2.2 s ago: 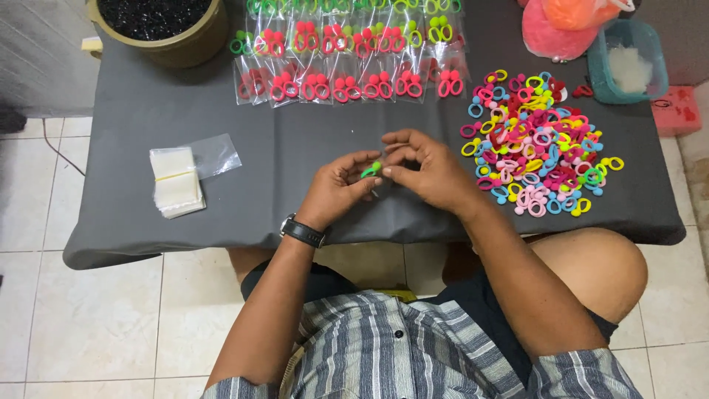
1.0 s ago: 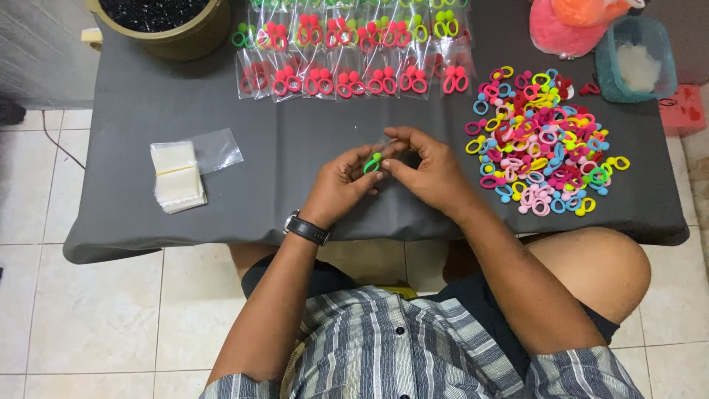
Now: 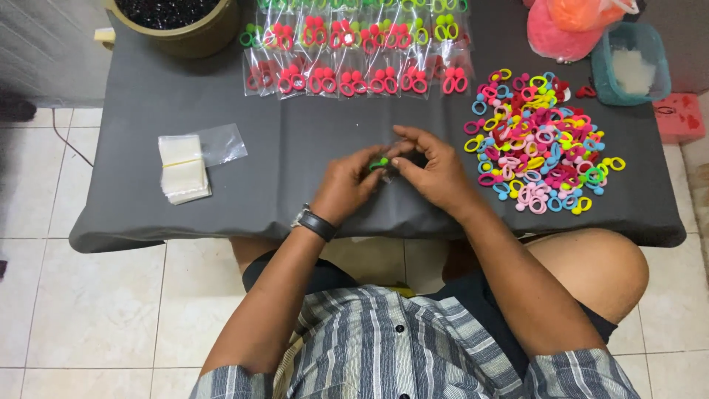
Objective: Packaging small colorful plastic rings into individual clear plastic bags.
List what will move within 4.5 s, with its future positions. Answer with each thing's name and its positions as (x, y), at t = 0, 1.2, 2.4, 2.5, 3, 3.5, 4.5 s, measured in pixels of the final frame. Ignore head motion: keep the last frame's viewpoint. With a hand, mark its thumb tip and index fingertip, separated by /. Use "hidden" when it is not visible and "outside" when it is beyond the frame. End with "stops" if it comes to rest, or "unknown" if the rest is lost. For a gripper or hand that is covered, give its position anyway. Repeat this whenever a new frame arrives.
green ring with bead: (379, 164) (340, 134) (345, 139) (344, 141) (357, 145) stops
green ring with bead: (593, 175) hidden (424, 162) (420, 166) (399, 125) (367, 138) (365, 155)
small clear plastic bag: (385, 160) (347, 136) (352, 142) (352, 143) (363, 146) stops
left hand: (383, 170)/(385, 146) (347, 140)/(345, 133) (353, 143)/(351, 133) (353, 145)/(350, 133) (365, 154)/(366, 138) (365, 156)/(368, 139) (363, 153)/(363, 132)
right hand: (395, 162)/(395, 129) (621, 127)/(632, 116) (438, 158)/(420, 144) (433, 169)/(416, 158) (406, 137)/(403, 126) (381, 134)/(372, 133) (377, 150)/(358, 118)

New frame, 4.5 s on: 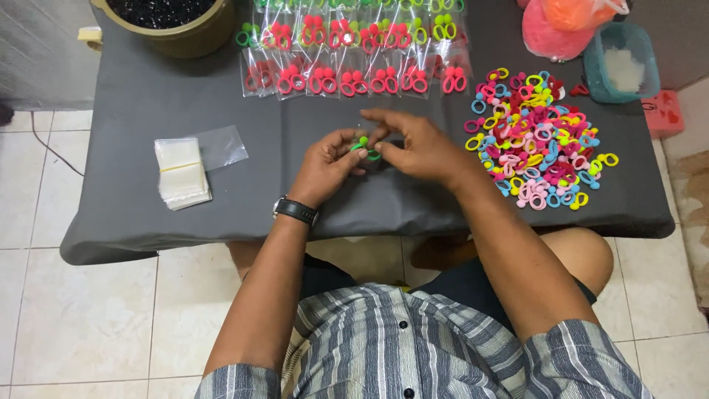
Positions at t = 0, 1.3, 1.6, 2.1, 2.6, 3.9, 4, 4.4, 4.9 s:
green ring with bead: (360, 143) (353, 145) (345, 140) (416, 23) outside stops
green ring with bead: (373, 153) (369, 152) (361, 145) (429, 18) outside hidden hidden outside outside
small clear plastic bag: (368, 142) (362, 139) (355, 136) (425, 15) outside outside stops
left hand: (366, 151)/(365, 130) (366, 156)/(360, 126) (359, 149)/(350, 122) (359, 149)/(358, 129) (362, 142)/(365, 129) stops
right hand: (382, 148)/(363, 116) (375, 139)/(363, 101) (374, 143)/(374, 130) (439, 16)/(442, 7) outside outside outside (432, 145)/(436, 125) (502, 118)/(498, 109)

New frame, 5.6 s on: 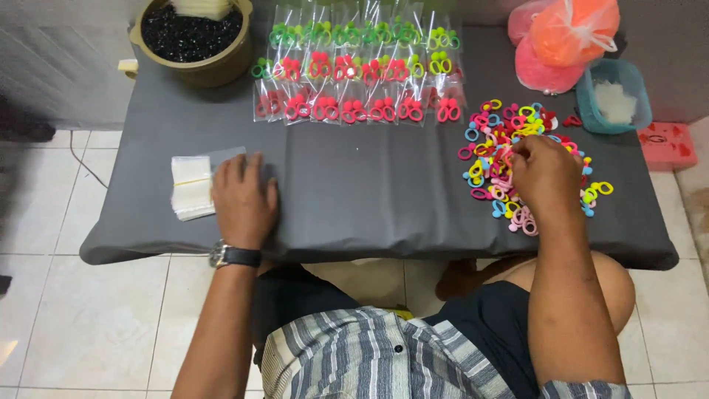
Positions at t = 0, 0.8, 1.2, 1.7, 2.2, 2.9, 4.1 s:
small clear plastic bag: (227, 158) (315, 187) (350, 193) (375, 204) (383, 179) (385, 180) (384, 199)
left hand: (274, 179)/(263, 157) (334, 208)/(332, 194) (364, 211)/(370, 199) (372, 207)/(367, 184) (367, 173)/(367, 175) (374, 181)/(370, 167) (388, 210)/(369, 159)
right hand: (518, 157)/(515, 151) (478, 168)/(477, 159) (403, 202)/(399, 182) (387, 201)/(386, 198) (397, 181)/(405, 176) (398, 177)/(401, 167) (394, 196)/(380, 183)

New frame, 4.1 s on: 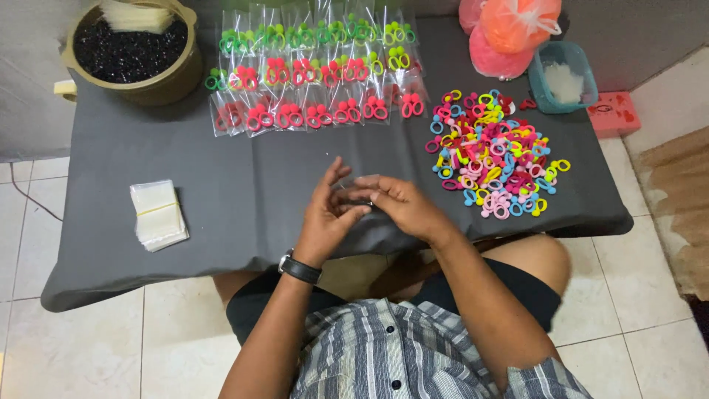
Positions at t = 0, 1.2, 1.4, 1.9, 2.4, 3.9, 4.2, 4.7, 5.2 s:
small clear plastic bag: (358, 197) (303, 161) (304, 158) (302, 159) (304, 159) (346, 184) (342, 187) (345, 179) (341, 179)
green ring with bead: hidden hidden hidden (496, 108) (490, 152) (359, 172) (353, 176) (337, 179) (326, 179)
left hand: (364, 208)/(338, 159) (316, 171)/(297, 142) (316, 169)/(297, 142) (315, 170)/(297, 143) (316, 169)/(298, 142) (356, 198)/(340, 162) (353, 199)/(337, 163) (343, 194)/(330, 165) (332, 183)/(326, 170)
right hand: (367, 194)/(352, 182) (511, 132)/(508, 119) (513, 136)/(506, 118) (492, 122)/(495, 122) (495, 148)/(496, 144) (365, 174)/(368, 164) (359, 174)/(363, 166) (358, 172)/(350, 172) (470, 147)/(471, 135)

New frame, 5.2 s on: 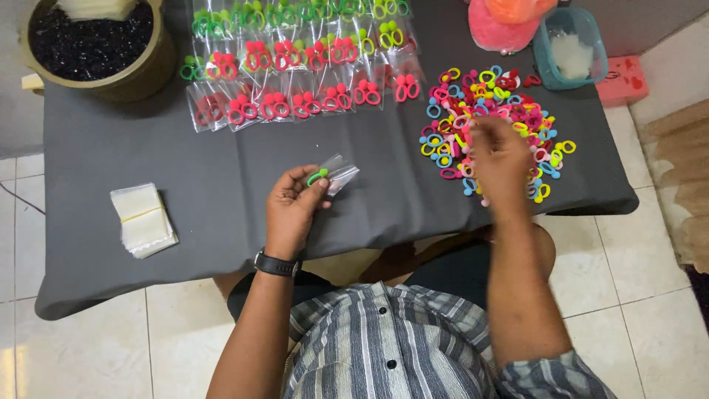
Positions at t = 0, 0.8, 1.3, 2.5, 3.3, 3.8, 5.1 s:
right hand: (473, 136)/(474, 123) (529, 123)/(527, 113) (490, 155)/(513, 111) (513, 141)/(517, 113) (511, 116)/(509, 102) (502, 119)/(512, 101) (514, 132)/(519, 123)

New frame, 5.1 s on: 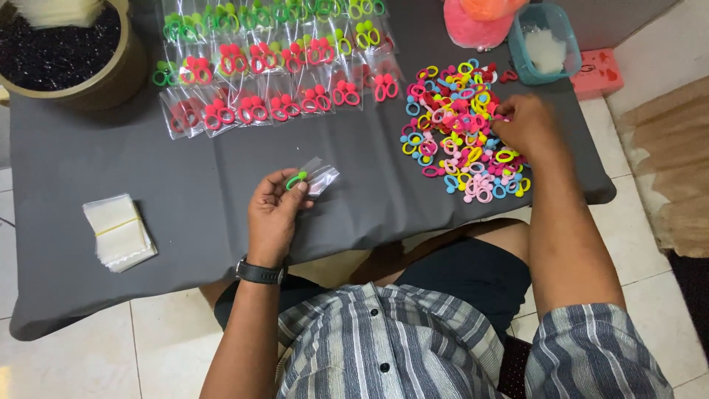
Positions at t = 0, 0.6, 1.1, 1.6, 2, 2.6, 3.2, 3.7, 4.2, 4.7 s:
green ring with bead: (296, 180) (295, 178) (297, 179) (301, 180) (304, 182) (311, 181) (312, 184) (308, 181) stops
green ring with bead: hidden hidden (442, 113) (324, 159) (321, 170) (319, 170) (316, 180) stops
left hand: (301, 184)/(294, 170) (301, 184)/(293, 171) (304, 185)/(295, 169) (312, 187)/(306, 168) (312, 188)/(307, 168) (319, 190)/(314, 173) (319, 189)/(318, 176) (315, 186)/(313, 171) (317, 190)/(310, 168) (319, 193)/(310, 166)
right hand: (493, 125)/(498, 116) (497, 119)/(499, 113) (447, 124)/(442, 105) (330, 165)/(325, 153) (330, 172)/(321, 160) (327, 177)/(319, 168) (322, 188)/(317, 180) (324, 179)/(319, 172) (325, 176)/(316, 167) (324, 178)/(312, 159)

